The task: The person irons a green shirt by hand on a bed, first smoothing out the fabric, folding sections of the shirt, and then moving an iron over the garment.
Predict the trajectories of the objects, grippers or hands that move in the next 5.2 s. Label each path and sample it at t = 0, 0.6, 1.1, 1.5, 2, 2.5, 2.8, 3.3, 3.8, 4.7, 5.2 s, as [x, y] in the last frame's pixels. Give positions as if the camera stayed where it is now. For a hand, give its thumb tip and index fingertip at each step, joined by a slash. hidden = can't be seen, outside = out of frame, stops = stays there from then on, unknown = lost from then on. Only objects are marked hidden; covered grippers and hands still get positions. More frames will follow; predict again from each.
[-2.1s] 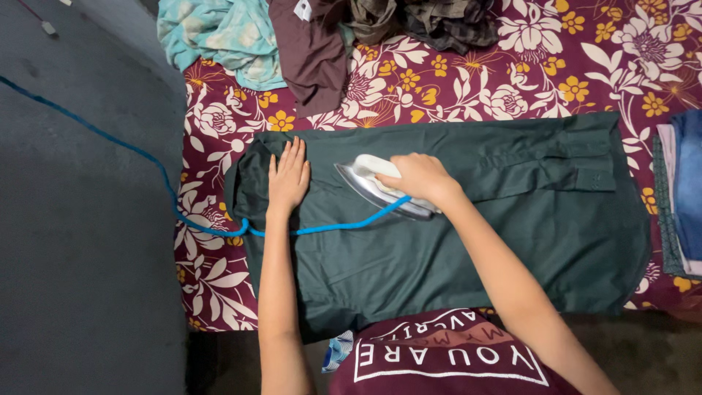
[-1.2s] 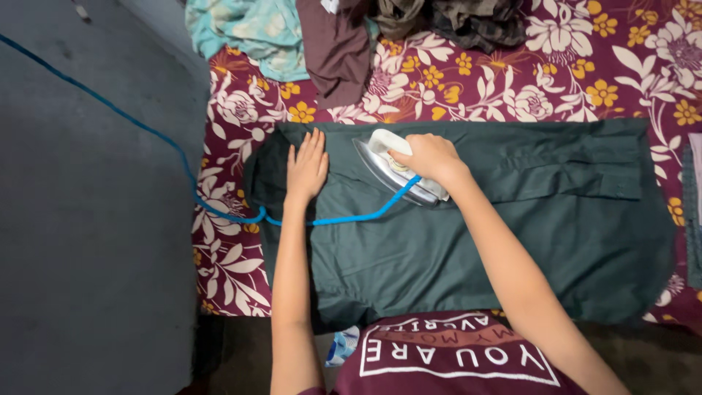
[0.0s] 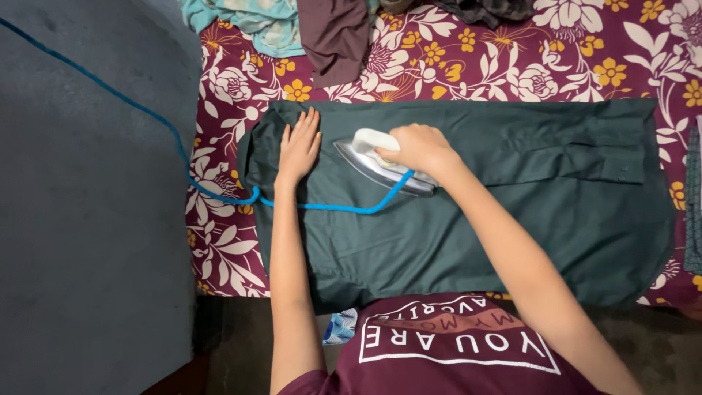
white and silver clothes iron with blue cord: [384, 161] [399, 141] [406, 159] [401, 148] [404, 152] [407, 163] [400, 151] [400, 152] [401, 159] [431, 157] [439, 158]
left hand: [320, 135]/[316, 111] [318, 134]/[316, 111] [338, 129]/[327, 106] [338, 130]/[327, 107] [338, 129]/[327, 107] [338, 130]/[327, 107] [338, 131]/[327, 108] [337, 131]/[326, 107] [338, 131]/[328, 108] [377, 137]/[365, 111] [383, 139]/[373, 113]
right hand: [379, 153]/[396, 147] [389, 127]/[407, 125] [399, 145]/[419, 146] [390, 134]/[410, 135] [396, 138]/[414, 139] [400, 151]/[419, 152] [392, 139]/[412, 140] [392, 140]/[412, 143] [395, 145]/[415, 147] [440, 172]/[458, 174] [448, 180]/[466, 184]

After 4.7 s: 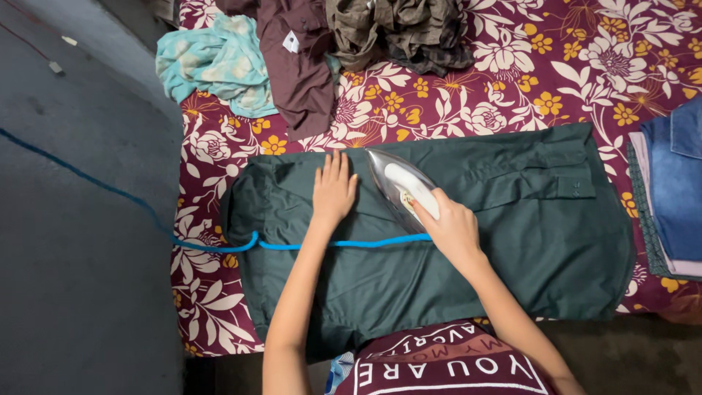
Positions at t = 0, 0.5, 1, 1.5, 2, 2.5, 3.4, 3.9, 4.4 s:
white and silver clothes iron with blue cord: [405, 191] [412, 190] [409, 188] [383, 200] [392, 206] [386, 199] [385, 203] [387, 208] [381, 200]
left hand: [355, 177]/[342, 155] [361, 179]/[349, 156] [349, 177]/[335, 155] [302, 177]/[293, 157] stops
right hand: [414, 204]/[432, 203] [423, 210]/[440, 212] [423, 204]/[441, 207] [377, 190]/[394, 185] [387, 199]/[404, 192] [379, 192]/[398, 187] [379, 195]/[397, 190] [380, 199]/[399, 194] [374, 192]/[393, 188]

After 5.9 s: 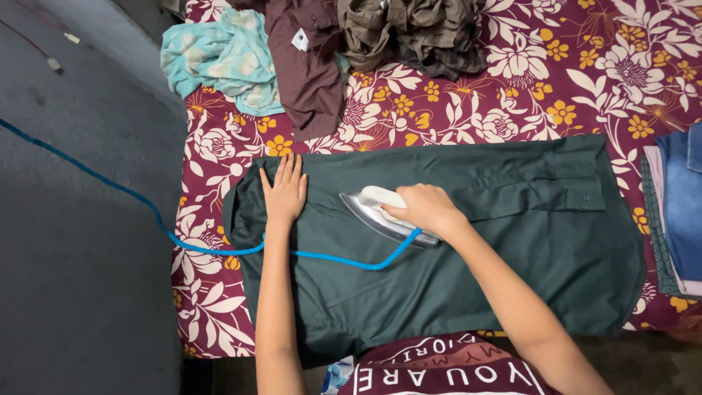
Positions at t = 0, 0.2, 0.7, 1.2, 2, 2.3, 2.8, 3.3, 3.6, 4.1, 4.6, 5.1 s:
white and silver clothes iron with blue cord: [387, 215] [379, 205] [387, 215] [385, 216] [381, 210] [387, 195] [426, 205] [424, 203] [414, 198] [434, 204] [430, 208] [431, 211]
left hand: [304, 176]/[297, 155] [304, 176]/[297, 155] [305, 177]/[298, 156] [305, 177]/[298, 157] [306, 177]/[299, 156] [305, 171]/[298, 152] [392, 198]/[390, 169] [389, 198]/[389, 173] [383, 197]/[378, 169] [391, 205]/[377, 162] [369, 187]/[365, 161] [366, 182]/[357, 154]
right hand: [384, 209]/[403, 203] [372, 196]/[392, 191] [384, 211]/[404, 206] [381, 210]/[400, 204] [376, 204]/[395, 199] [393, 202]/[412, 196] [439, 230]/[453, 228] [437, 229]/[451, 228] [432, 215]/[446, 213] [429, 192]/[450, 194] [426, 196]/[444, 195] [427, 199]/[445, 199]

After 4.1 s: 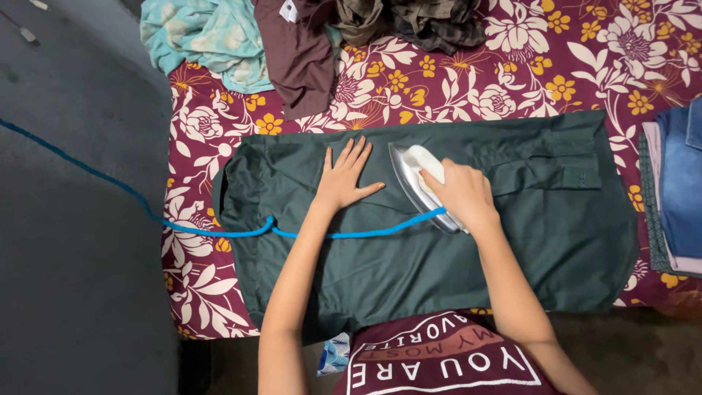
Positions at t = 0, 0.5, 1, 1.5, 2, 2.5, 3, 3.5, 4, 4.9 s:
white and silver clothes iron with blue cord: [427, 185] [422, 189] [423, 193] [421, 193] [420, 195] [415, 190] [411, 191] [406, 190] [352, 178] [335, 179]
left hand: [383, 188]/[368, 144] [360, 170]/[356, 143] [358, 164]/[348, 136] [354, 164]/[347, 137] [354, 164]/[347, 139] [354, 163]/[347, 138] [352, 165]/[346, 140] [317, 162]/[310, 137] [273, 159]/[262, 153] [267, 151]/[257, 155]
right hand: [421, 174]/[443, 176] [418, 177]/[436, 177] [420, 181]/[437, 181] [415, 181]/[432, 181] [416, 184]/[433, 186] [411, 179]/[427, 180] [405, 178]/[423, 177] [401, 181]/[415, 179] [345, 172]/[361, 164] [328, 174]/[343, 163]

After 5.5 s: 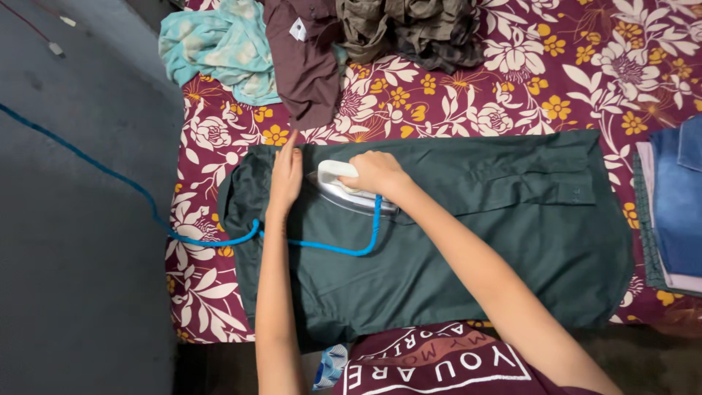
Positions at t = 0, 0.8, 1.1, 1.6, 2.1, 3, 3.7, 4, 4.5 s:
white and silver clothes iron with blue cord: [348, 187] [362, 191] [364, 191] [367, 196] [371, 199] [354, 180] [358, 175] [373, 192] [378, 192]
left hand: [296, 150]/[294, 132] [253, 150]/[266, 131] [253, 151]/[265, 130] [261, 146]/[272, 131] [301, 151]/[289, 133] [284, 150]/[279, 131] [286, 149]/[279, 131] stops
right hand: [343, 180]/[357, 173] [357, 184]/[371, 177] [357, 184]/[375, 178] [359, 188]/[377, 182] [363, 193]/[382, 187] [345, 173]/[366, 168] [349, 165]/[371, 162] [364, 180]/[387, 178] [367, 182]/[388, 180]

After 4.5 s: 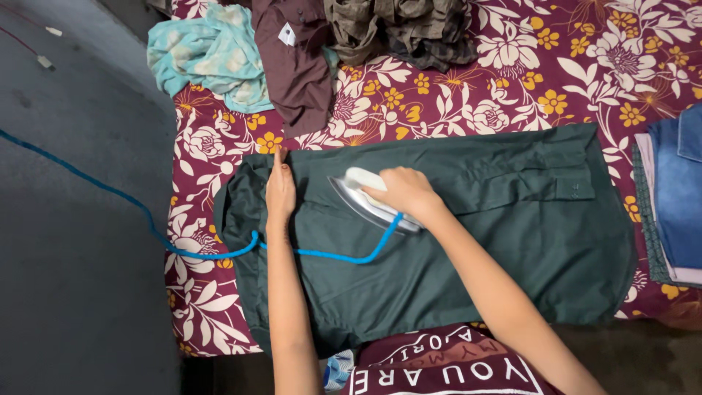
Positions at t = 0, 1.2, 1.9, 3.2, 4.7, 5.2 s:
white and silver clothes iron with blue cord: [374, 201] [388, 197] [384, 200] [323, 190] [355, 205] [342, 197]
left hand: [284, 164]/[276, 145] [284, 163]/[276, 145] [265, 161]/[265, 142] [261, 165]/[249, 165] [257, 162]/[246, 162] [260, 163]/[256, 162]
right hand: [362, 192]/[383, 187] [378, 186]/[399, 186] [376, 194]/[392, 188] [314, 185]/[330, 174] [348, 198]/[364, 192] [336, 191]/[350, 185]

